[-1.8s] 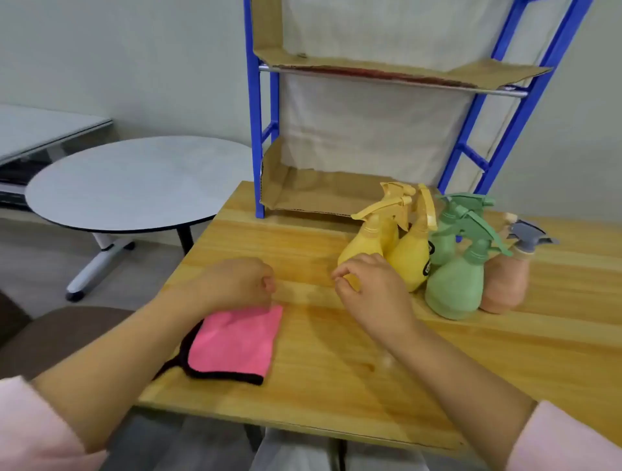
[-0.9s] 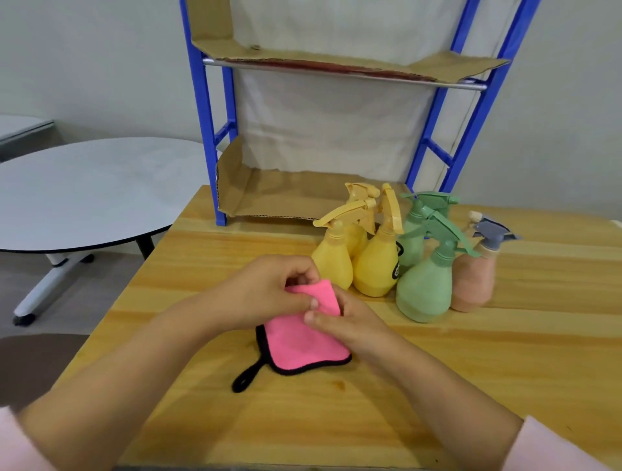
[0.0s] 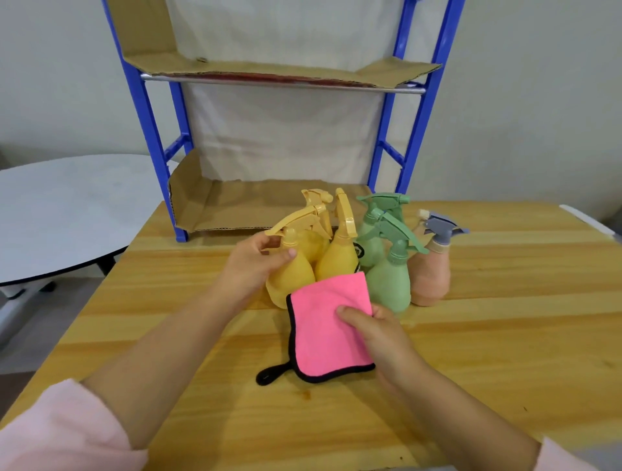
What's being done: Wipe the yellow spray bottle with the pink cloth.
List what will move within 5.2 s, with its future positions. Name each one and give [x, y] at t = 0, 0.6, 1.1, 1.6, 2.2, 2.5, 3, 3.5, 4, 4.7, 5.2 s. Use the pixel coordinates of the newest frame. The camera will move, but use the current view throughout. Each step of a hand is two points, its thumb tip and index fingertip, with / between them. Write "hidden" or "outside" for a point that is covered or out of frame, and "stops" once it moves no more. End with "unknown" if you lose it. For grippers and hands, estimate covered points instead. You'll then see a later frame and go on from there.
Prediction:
pink cloth with black trim: [328, 326] [336, 278] [298, 278] [312, 285] [307, 278] [295, 260] [305, 272] [276, 261] [298, 255] [299, 257] [250, 271]
yellow spray bottle: [291, 264] [263, 243] [267, 244] [288, 261] [283, 264] [273, 260] [285, 261] [268, 234] [272, 228] [262, 237] [246, 238]
left hand: [296, 247]/[291, 239] [250, 216]/[259, 212] [270, 209]/[269, 205] [305, 227]/[299, 222] [297, 229]/[292, 217] [290, 223]/[285, 216] [286, 230]/[291, 218] [272, 208]/[272, 207] [256, 194]/[253, 193] [238, 219]/[251, 205] [252, 208]/[249, 213]
right hand: [334, 307]/[332, 312] [342, 268]/[325, 288] [319, 256]/[291, 236] [289, 268]/[289, 231] [280, 259]/[276, 236] [277, 257]/[284, 227] [277, 241]/[274, 251] [260, 270]/[296, 212] [284, 257]/[317, 209] [283, 258]/[307, 213] [232, 289]/[264, 219]

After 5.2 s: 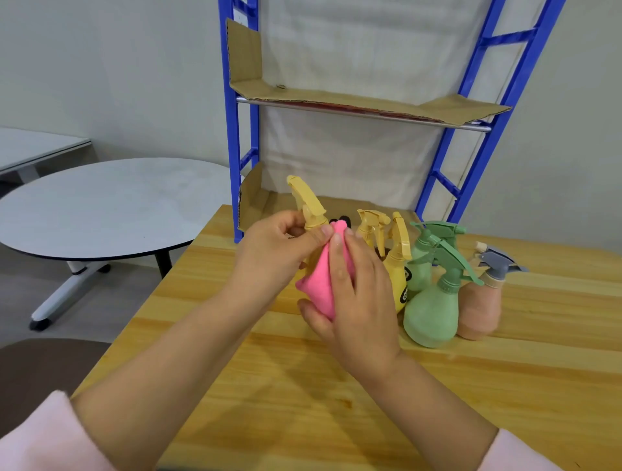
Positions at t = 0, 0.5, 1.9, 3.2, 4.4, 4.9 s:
pink cloth with black trim: [324, 277] [334, 277] [353, 279] [344, 283] [344, 269] [319, 277]
yellow spray bottle: [316, 248] [324, 249] [327, 256] [319, 248] [312, 239] [266, 230]
left hand: [332, 222]/[325, 226] [319, 226]/[337, 223] [315, 264]/[332, 247] [329, 263]/[332, 241] [308, 226]/[297, 217] [272, 225]/[259, 212]
right hand: [301, 291]/[338, 233] [306, 297]/[349, 222] [308, 310]/[353, 234] [325, 304]/[339, 244] [319, 274]/[363, 232] [313, 296]/[334, 239]

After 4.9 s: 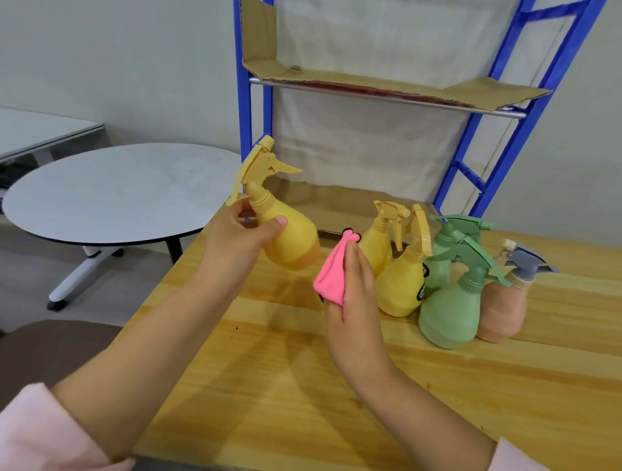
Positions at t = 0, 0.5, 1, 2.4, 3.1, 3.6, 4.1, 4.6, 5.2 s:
pink cloth with black trim: [333, 272] [268, 318] [294, 295] [366, 302] [342, 277] [350, 267] [349, 270] [356, 273] [367, 272]
yellow spray bottle: [279, 220] [237, 240] [261, 245] [270, 242] stops
yellow spray bottle: [377, 243] [377, 243] [377, 243] [358, 241] [348, 234] [348, 236] [348, 237] [349, 247] [345, 259]
left hand: [284, 215]/[271, 201] [246, 234]/[231, 220] [271, 243]/[262, 226] [373, 210]/[367, 207] [356, 215]/[337, 224] [355, 205]/[345, 217] [352, 203]/[350, 214] [355, 210]/[358, 210] [356, 233]/[365, 224]
right hand: [326, 291]/[350, 232] [259, 343]/[260, 298] [283, 309]/[285, 278] [378, 300]/[357, 274] [316, 298]/[360, 247] [335, 284]/[370, 235] [339, 292]/[368, 230] [328, 301]/[370, 224] [321, 305]/[352, 229]

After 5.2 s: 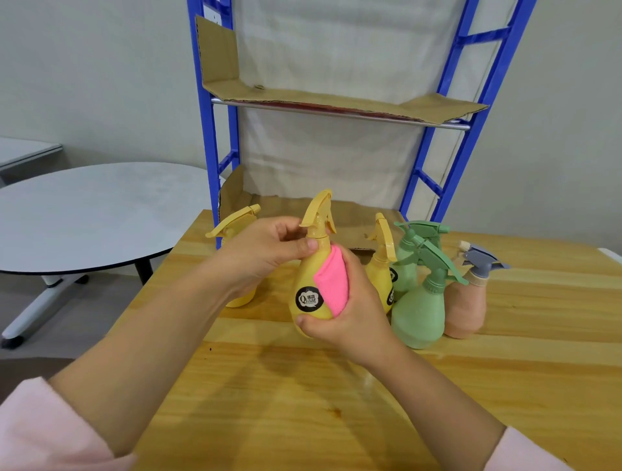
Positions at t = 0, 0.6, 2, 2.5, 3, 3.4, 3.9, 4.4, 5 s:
pink cloth with black trim: [333, 281] [323, 276] [351, 261] [334, 267] [351, 264] [337, 272] [346, 272] [335, 280] [332, 293]
yellow spray bottle: [314, 269] [314, 253] [330, 238] [321, 233] [329, 237] [321, 237] [327, 240] [322, 244] [317, 254]
left hand: [321, 244]/[329, 234] [331, 233]/[324, 227] [317, 267]/[322, 245] [331, 278]/[321, 248] [319, 267]/[316, 249] [329, 268]/[318, 238] [320, 268]/[315, 242] [333, 265]/[321, 240] [323, 254]/[328, 239]
right hand: [291, 317]/[317, 240] [289, 308]/[338, 226] [314, 288]/[357, 212] [308, 290]/[341, 221] [322, 289]/[355, 221] [316, 291]/[344, 229] [322, 300]/[351, 230] [309, 304]/[341, 239] [307, 311]/[332, 252]

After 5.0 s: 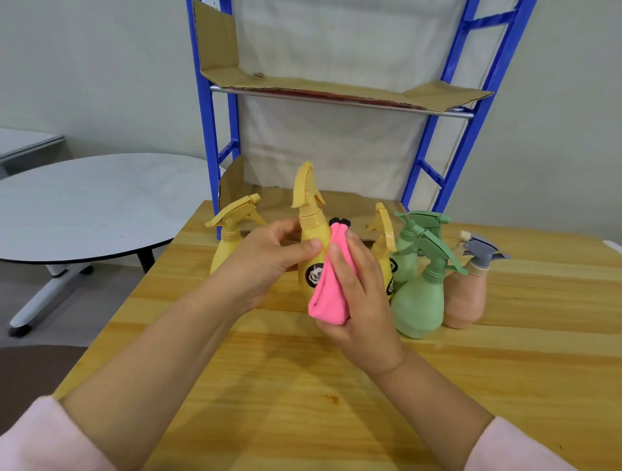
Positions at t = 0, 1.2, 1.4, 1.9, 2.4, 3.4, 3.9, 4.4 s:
pink cloth with black trim: [330, 282] [338, 312] [335, 313] [342, 319] [385, 327] [405, 290] [359, 282] [354, 281]
yellow spray bottle: [315, 243] [288, 260] [283, 262] [283, 255] stops
yellow spray bottle: [383, 254] [383, 254] [383, 254] [383, 254] [383, 254] [385, 268] [372, 248] [377, 251]
left hand: [322, 243]/[326, 228] [290, 256]/[281, 236] [282, 257]/[274, 236] [275, 256]/[261, 228] [373, 257]/[363, 228] [365, 243]/[358, 226] [359, 241]/[357, 229] [371, 246]/[365, 234]
right hand: [305, 299]/[331, 241] [340, 327]/[332, 283] [339, 329]/[327, 286] [345, 334]/[333, 292] [390, 342]/[377, 299] [407, 304]/[407, 260] [346, 308]/[366, 254] [327, 304]/[385, 242]

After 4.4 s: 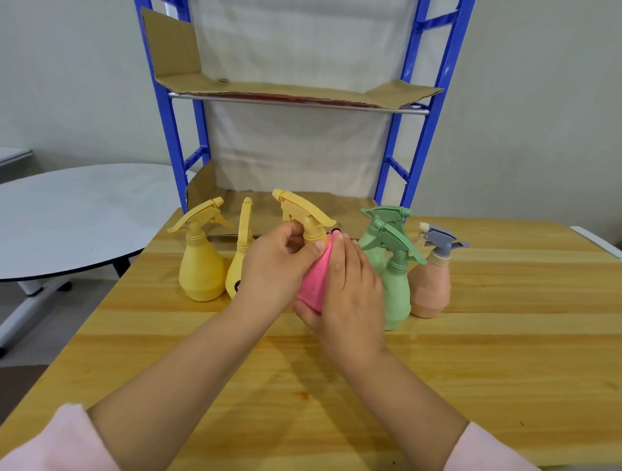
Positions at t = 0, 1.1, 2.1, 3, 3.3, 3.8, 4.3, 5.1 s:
pink cloth with black trim: [316, 277] [327, 268] [325, 272] [338, 270] [328, 275] [323, 276] [321, 277] [334, 271]
yellow spray bottle: [314, 243] [318, 239] [309, 243] [321, 243] [317, 238] [314, 238] [307, 228] [316, 232]
left hand: [326, 241]/[322, 229] [303, 247]/[315, 233] [291, 271]/[309, 243] [296, 268]/[309, 230] [307, 279]/[300, 227] [292, 269]/[307, 239] [312, 277]/[307, 236] [311, 268]/[305, 231]
right hand: [291, 301]/[343, 237] [293, 294]/[345, 216] [285, 305]/[334, 217] [292, 298]/[345, 219] [302, 295]/[342, 219] [291, 298]/[336, 222] [300, 289]/[330, 231] [317, 287]/[346, 223]

